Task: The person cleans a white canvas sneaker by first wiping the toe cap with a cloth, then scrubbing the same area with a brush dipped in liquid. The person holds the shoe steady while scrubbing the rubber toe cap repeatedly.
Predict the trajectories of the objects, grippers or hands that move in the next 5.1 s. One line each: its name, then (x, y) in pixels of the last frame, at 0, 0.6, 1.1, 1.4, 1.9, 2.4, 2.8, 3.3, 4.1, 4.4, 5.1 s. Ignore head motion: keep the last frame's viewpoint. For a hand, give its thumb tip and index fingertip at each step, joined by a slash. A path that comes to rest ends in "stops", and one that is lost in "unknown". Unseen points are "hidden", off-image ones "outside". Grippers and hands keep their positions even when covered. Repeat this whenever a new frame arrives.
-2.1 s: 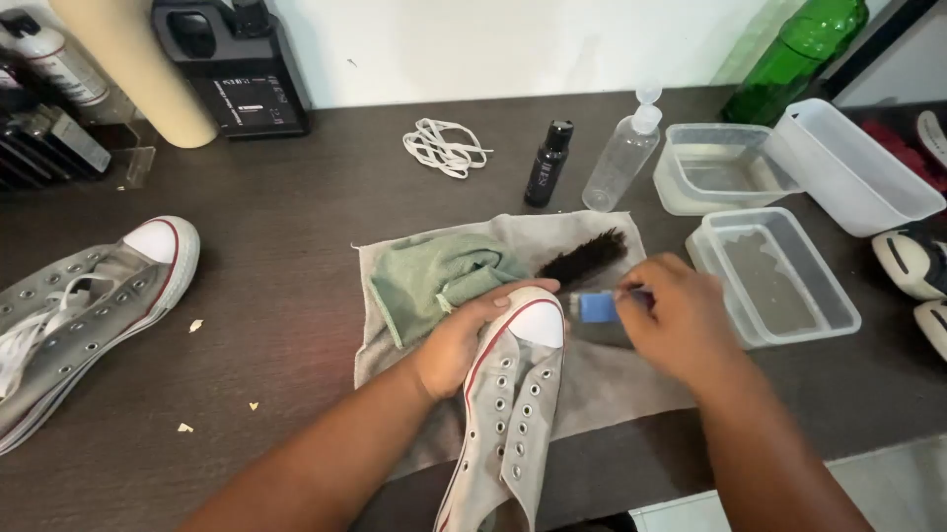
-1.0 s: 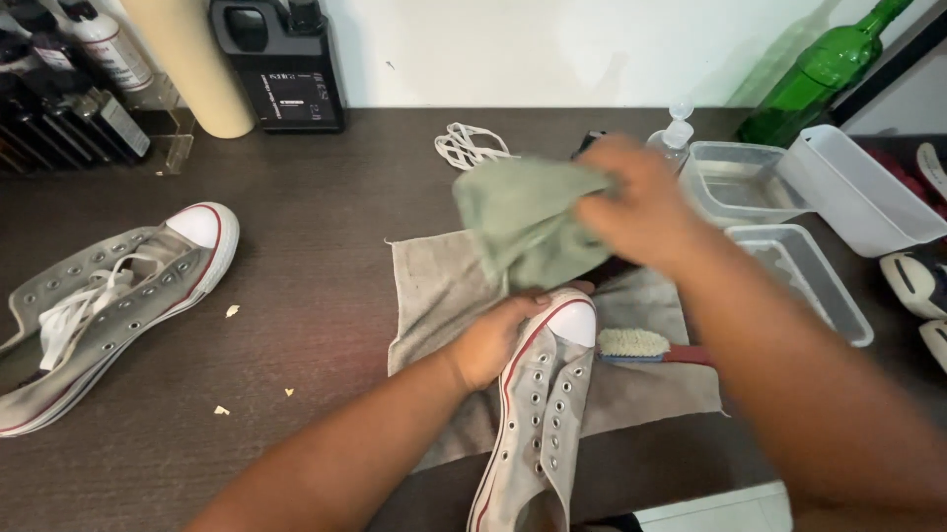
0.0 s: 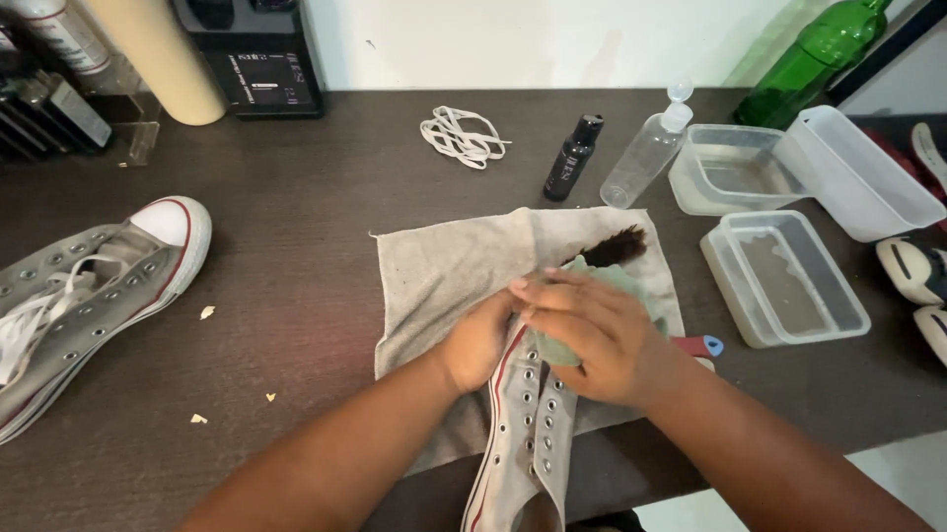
green cloth: (607, 293) (698, 273) (586, 354) (546, 328) (791, 161) (601, 345) (548, 339) (547, 380) (593, 367) (651, 334) (659, 327)
left hand: (530, 309)/(540, 290) (533, 302)/(558, 295) (537, 299)/(563, 291) (529, 300)/(554, 288) (536, 298)/(560, 282) (534, 307)/(572, 289) (545, 309)/(559, 274) (527, 298)/(551, 293) (533, 295)/(560, 284) (527, 295)/(554, 284) (531, 302)/(559, 293)
right hand: (539, 331)/(516, 313) (762, 227)/(790, 214) (589, 329)/(584, 306) (528, 268)/(534, 252) (803, 119)/(824, 77) (589, 262)/(580, 246) (525, 405)/(531, 295) (557, 418)/(522, 396) (599, 341)/(575, 330) (692, 303)/(661, 271) (708, 288)/(686, 254)

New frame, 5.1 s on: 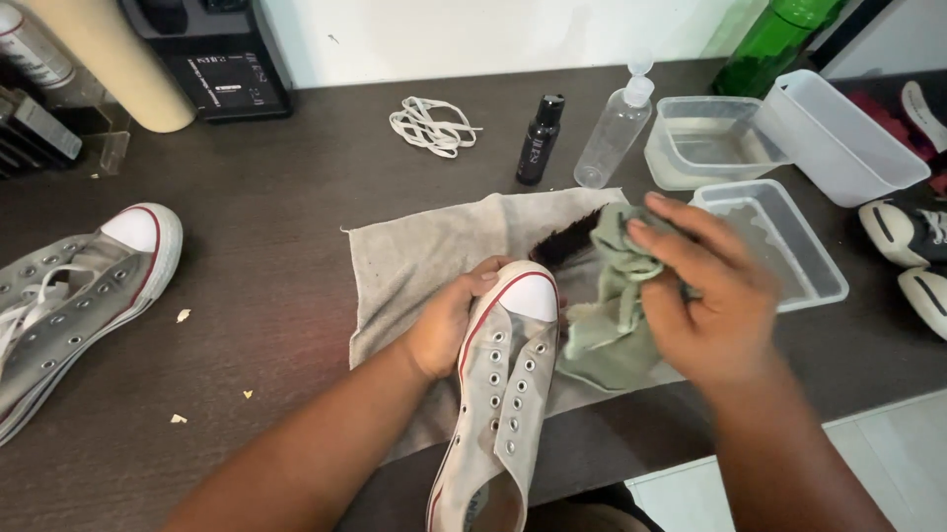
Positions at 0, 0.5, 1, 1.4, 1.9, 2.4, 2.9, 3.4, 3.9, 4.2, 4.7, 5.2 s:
unlaced white canvas sneaker: (499, 399) (496, 392) (495, 392) (494, 392) (493, 391) (492, 391) (496, 387) (500, 389) (488, 408) (468, 375) (472, 356) (449, 327)
green cloth: (621, 303) (561, 320) (597, 340) (595, 324) (611, 325) (602, 345) (478, 107) (439, 227) stops
blue and red scrub brush with white bristles: (580, 313) (580, 313) (580, 313) (580, 313) (580, 313) (580, 313) (580, 313) (580, 313) (630, 321) (641, 320) (643, 321) (632, 319)
left hand: (498, 286)/(527, 276) (492, 282)/(525, 268) (488, 286)/(524, 271) (488, 281)/(525, 277) (487, 282)/(521, 274) (482, 278)/(515, 264) (486, 285)/(525, 261) (507, 299)/(527, 258) (535, 304)/(551, 270) (550, 321)/(582, 286) (582, 386)/(571, 310) (563, 388)/(570, 293)
right hand: (664, 259)/(638, 227) (587, 284)/(552, 259) (626, 321)/(602, 297) (628, 302)/(606, 272) (663, 298)/(640, 278) (618, 315)/(587, 305) (495, 59)/(475, 23) (576, 224)/(566, 210) (641, 344)/(634, 314) (647, 339)/(636, 312) (653, 341)/(640, 315) (613, 238)/(615, 203)

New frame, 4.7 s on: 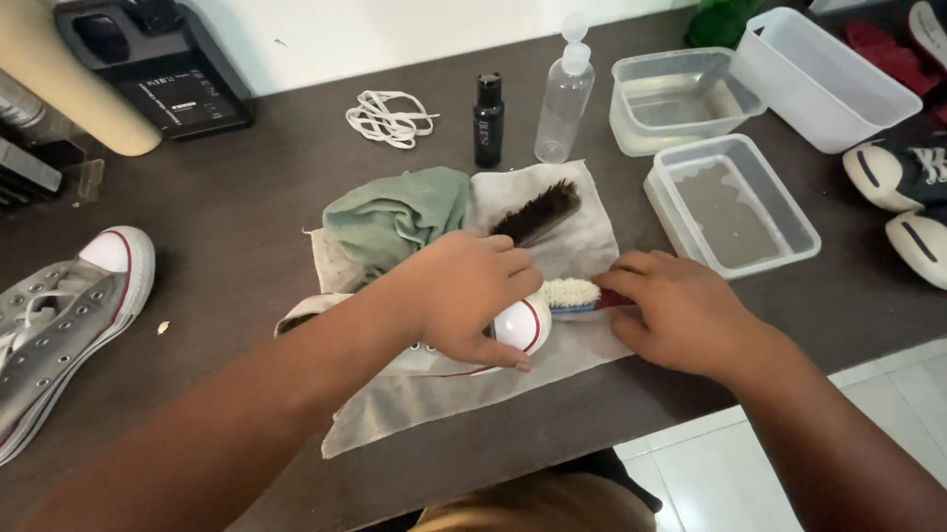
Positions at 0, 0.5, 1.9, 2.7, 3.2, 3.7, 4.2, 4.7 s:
unlaced white canvas sneaker: (422, 346) (403, 319) (391, 323) stops
small black bottle: (488, 121) (488, 121) (580, 185) (586, 196) (595, 198) (580, 164) (483, 111) (484, 126)
left hand: (530, 367)/(521, 292) (522, 370)/(519, 276) (502, 363)/(501, 284) stops
right hand: (611, 316)/(601, 291) (559, 216)/(558, 180) (586, 222)/(544, 197) (591, 237)/(552, 227) (601, 232)/(567, 221) (573, 192)/(584, 127) (476, 107)/(482, 90) (474, 117)/(501, 96)

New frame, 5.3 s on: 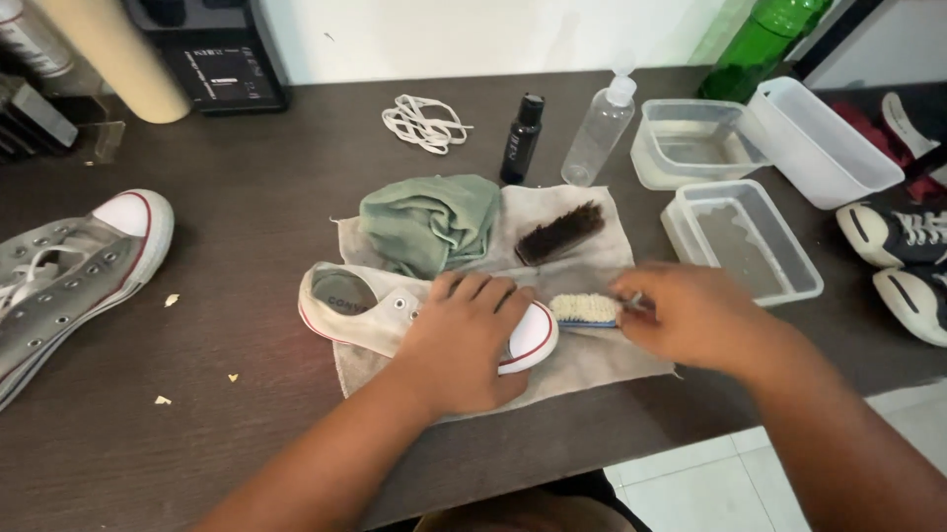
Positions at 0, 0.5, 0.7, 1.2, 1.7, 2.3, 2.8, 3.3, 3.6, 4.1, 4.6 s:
blue and red scrub brush with white bristles: (608, 312) (616, 316) (614, 315) (728, 229) (754, 239) (753, 234) (790, 227) (782, 236) (789, 235) (800, 236) (805, 239)
right hand: (625, 321)/(626, 299) (622, 333)/(622, 302) (625, 325)/(624, 301) (731, 258)/(732, 221) (764, 257)/(759, 231) (769, 262)/(755, 231) (796, 250)/(806, 229) (796, 263)/(790, 239) (800, 261)/(806, 236) (811, 261)/(821, 237) (814, 263)/(827, 243)

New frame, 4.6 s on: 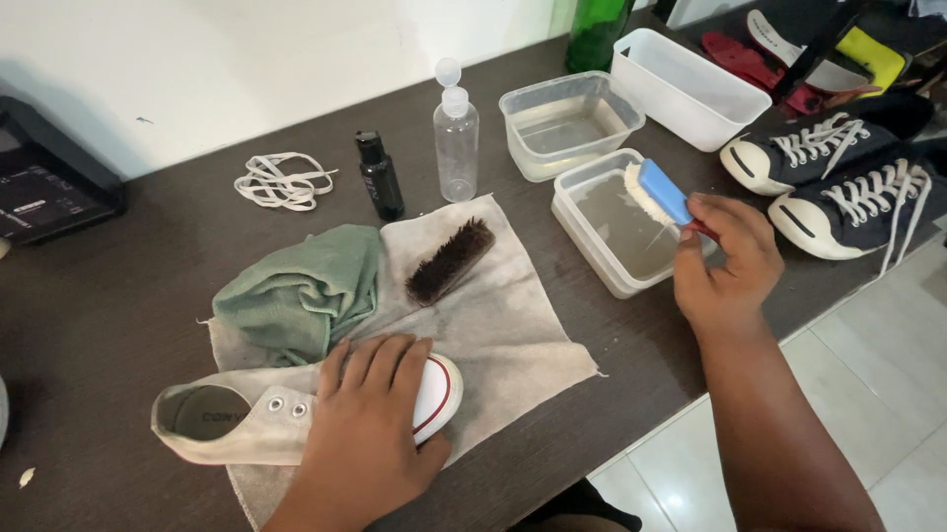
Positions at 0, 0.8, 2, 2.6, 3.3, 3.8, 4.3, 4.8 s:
blue and red scrub brush with white bristles: (675, 208) (678, 211) (680, 203) (685, 200) (685, 203) (689, 200) (693, 197) (697, 194)
right hand: (695, 226)/(697, 206) (697, 230)/(701, 205) (695, 223)/(702, 202) (703, 219)/(707, 197) (706, 219)/(707, 201) (711, 217)/(712, 199) (710, 217)/(715, 196) (713, 218)/(761, 179)

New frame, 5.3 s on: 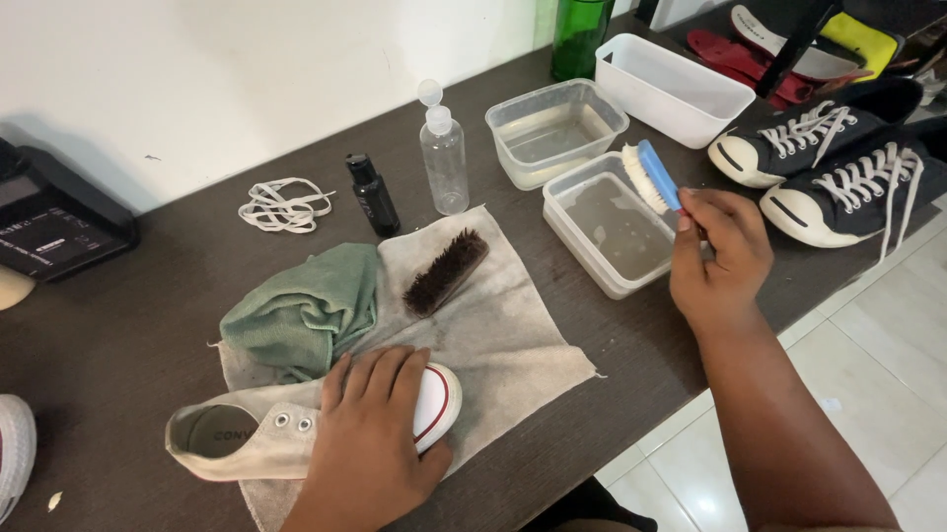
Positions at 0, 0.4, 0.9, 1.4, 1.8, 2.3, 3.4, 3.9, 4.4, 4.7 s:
right hand: (690, 214)/(687, 196) (693, 215)/(768, 169) (690, 216)/(737, 172) (691, 217)/(696, 195) (695, 217)/(714, 183) (693, 218)/(698, 193) (694, 217)/(687, 200) (705, 217)/(716, 188) (693, 216)/(688, 199) (701, 217)/(698, 200)

